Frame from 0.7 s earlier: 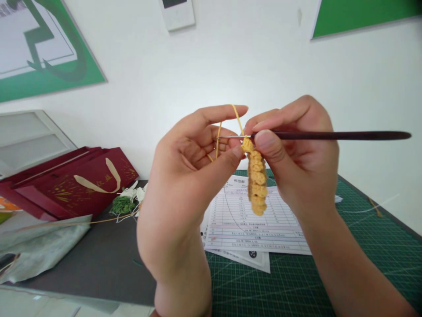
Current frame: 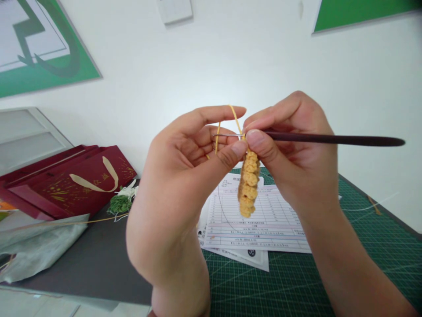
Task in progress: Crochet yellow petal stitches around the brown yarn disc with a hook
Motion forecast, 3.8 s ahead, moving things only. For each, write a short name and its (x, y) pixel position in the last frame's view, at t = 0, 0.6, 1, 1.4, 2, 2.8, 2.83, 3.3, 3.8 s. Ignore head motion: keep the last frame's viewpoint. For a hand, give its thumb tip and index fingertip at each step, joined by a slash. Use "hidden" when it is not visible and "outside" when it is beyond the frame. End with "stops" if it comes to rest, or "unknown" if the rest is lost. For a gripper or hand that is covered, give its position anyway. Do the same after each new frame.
crochet hook with dark handle: (310, 138) (307, 140) (313, 140) (320, 141) (321, 132) (334, 108) (331, 106) (353, 82) hidden
brown crochet disc with yellow petals: (249, 180) (247, 176) (250, 177) (251, 175) (253, 168) (287, 180) (283, 178) (261, 180) (256, 185)
left hand: (256, 145)/(251, 110) (256, 149)/(251, 114) (256, 152)/(248, 115) (259, 149)/(249, 113) (257, 145)/(245, 108) (281, 142)/(261, 103) (280, 142)/(259, 102) (261, 137)/(247, 109) (258, 136)/(246, 115)
right hand: (245, 136)/(257, 138) (241, 141)/(253, 139) (247, 141)/(257, 140) (246, 142)/(257, 139) (252, 137)/(258, 134) (286, 125)/(292, 121) (289, 122)/(292, 120) (321, 101)/(307, 107) (332, 114)/(332, 110)

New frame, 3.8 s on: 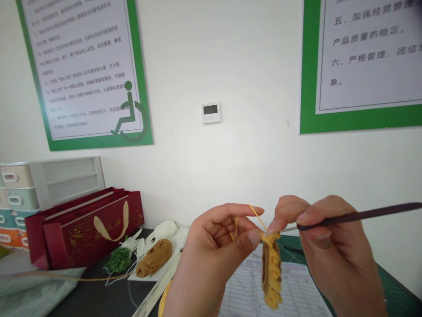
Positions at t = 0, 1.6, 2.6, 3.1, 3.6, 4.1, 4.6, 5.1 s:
crochet hook with dark handle: (343, 218) hidden (320, 231) (298, 254) (331, 219) (311, 212) (323, 215) (290, 213)
brown crochet disc with yellow petals: (271, 270) (264, 249) (269, 256) (279, 255) (278, 286) (277, 286) (279, 287) (263, 278)
left hand: (270, 231)/(262, 213) (277, 229)/(259, 203) (266, 223)/(260, 208) (289, 243)/(272, 211) (272, 257)/(274, 231) (278, 251)/(281, 234) (287, 257)/(280, 236) (285, 250)/(278, 243)

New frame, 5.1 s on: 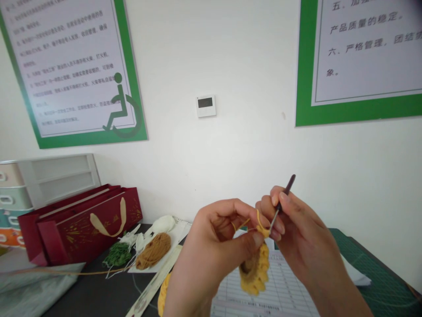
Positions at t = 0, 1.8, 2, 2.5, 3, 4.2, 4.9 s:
crochet hook with dark handle: (282, 203) (301, 195) (300, 195) (304, 194) (305, 197) (313, 199) (304, 203)
brown crochet disc with yellow petals: (255, 264) (281, 231) (280, 229) (281, 233) (285, 240) (293, 250) (285, 257)
yellow yarn ball: (164, 296) (164, 296) (164, 296) (164, 296) (188, 232) (191, 273) (193, 224)
left hand: (275, 238)/(270, 231) (198, 188)/(204, 176) (180, 191)/(185, 189) (193, 257)/(193, 242) (182, 225)/(182, 216) unknown
right hand: (282, 192)/(277, 211) (283, 192)/(295, 198) (280, 193)/(290, 197) (281, 194)/(293, 198) (282, 200)/(294, 201) (292, 205)/(300, 203) (281, 207)/(291, 209)

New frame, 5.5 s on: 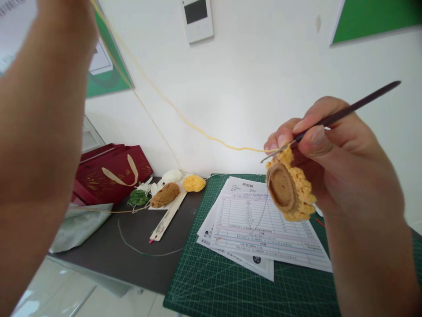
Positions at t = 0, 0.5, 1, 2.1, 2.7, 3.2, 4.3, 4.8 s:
crochet hook with dark handle: (331, 119) (322, 121) (288, 131) (295, 126) (297, 126) (298, 125) (295, 126) (305, 122)
brown crochet disc with yellow petals: (289, 187) (286, 184) (259, 186) (263, 179) (261, 183) (258, 183) (252, 184) (254, 180)
right hand: (292, 132)/(312, 131) (291, 130)/(305, 132) (262, 144)/(272, 146) (264, 139)/(274, 141) (262, 144)/(272, 140) (260, 145)/(267, 143) (254, 147)/(260, 144) (256, 142)/(263, 141)

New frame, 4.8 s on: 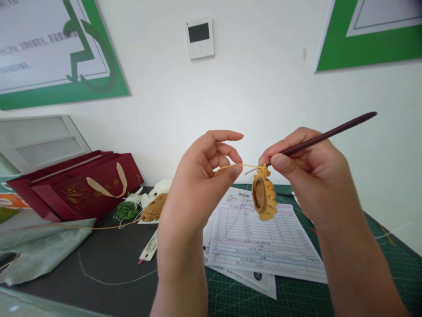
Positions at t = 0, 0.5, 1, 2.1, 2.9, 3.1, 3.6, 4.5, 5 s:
crochet hook with dark handle: (311, 142) (307, 142) (335, 144) (342, 195) (333, 143) (353, 140) (385, 174) (345, 203) (334, 193)
left hand: (248, 167)/(244, 140) (220, 146)/(215, 117) (215, 163)/(245, 166) (271, 156)/(232, 124) (270, 158)/(243, 125) (271, 154)/(240, 125) (267, 146)/(238, 121) (280, 156)/(242, 125) (266, 149)/(230, 123)
right hand: (265, 157)/(271, 156) (268, 152)/(272, 151) (274, 153)/(278, 151) (278, 173)/(296, 161) (317, 147)/(316, 149) (327, 148)/(323, 149) (319, 171)/(329, 159) (286, 185)/(295, 175) (281, 174)/(280, 167)

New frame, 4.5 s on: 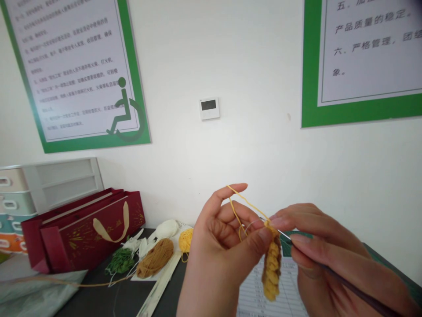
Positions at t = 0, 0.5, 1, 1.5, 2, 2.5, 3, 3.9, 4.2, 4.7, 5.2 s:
crochet hook with dark handle: (333, 276) (321, 265) (313, 261) (353, 239) (276, 211) (300, 226) (307, 223) (319, 216) (299, 210) (288, 213) (289, 220)
brown crochet disc with yellow petals: (272, 262) (268, 257) (267, 258) (264, 250) (276, 272) (280, 273) (275, 269) (274, 261) (267, 247) (262, 248) (262, 246)
left hand: (276, 222)/(245, 186) (265, 213)/(236, 182) (273, 222)/(241, 186) (267, 214)/(234, 178) (269, 218)/(238, 174) (266, 221)/(231, 168) (284, 238)/(260, 185) (274, 221)/(249, 181) (268, 221)/(240, 181) (266, 228)/(239, 184) (263, 225)/(231, 178)
right hand: (287, 248)/(286, 245) (281, 238)/(275, 237) (277, 239)/(281, 244) (298, 223)/(296, 222) (277, 202)/(273, 224) (278, 221)/(284, 230) unknown

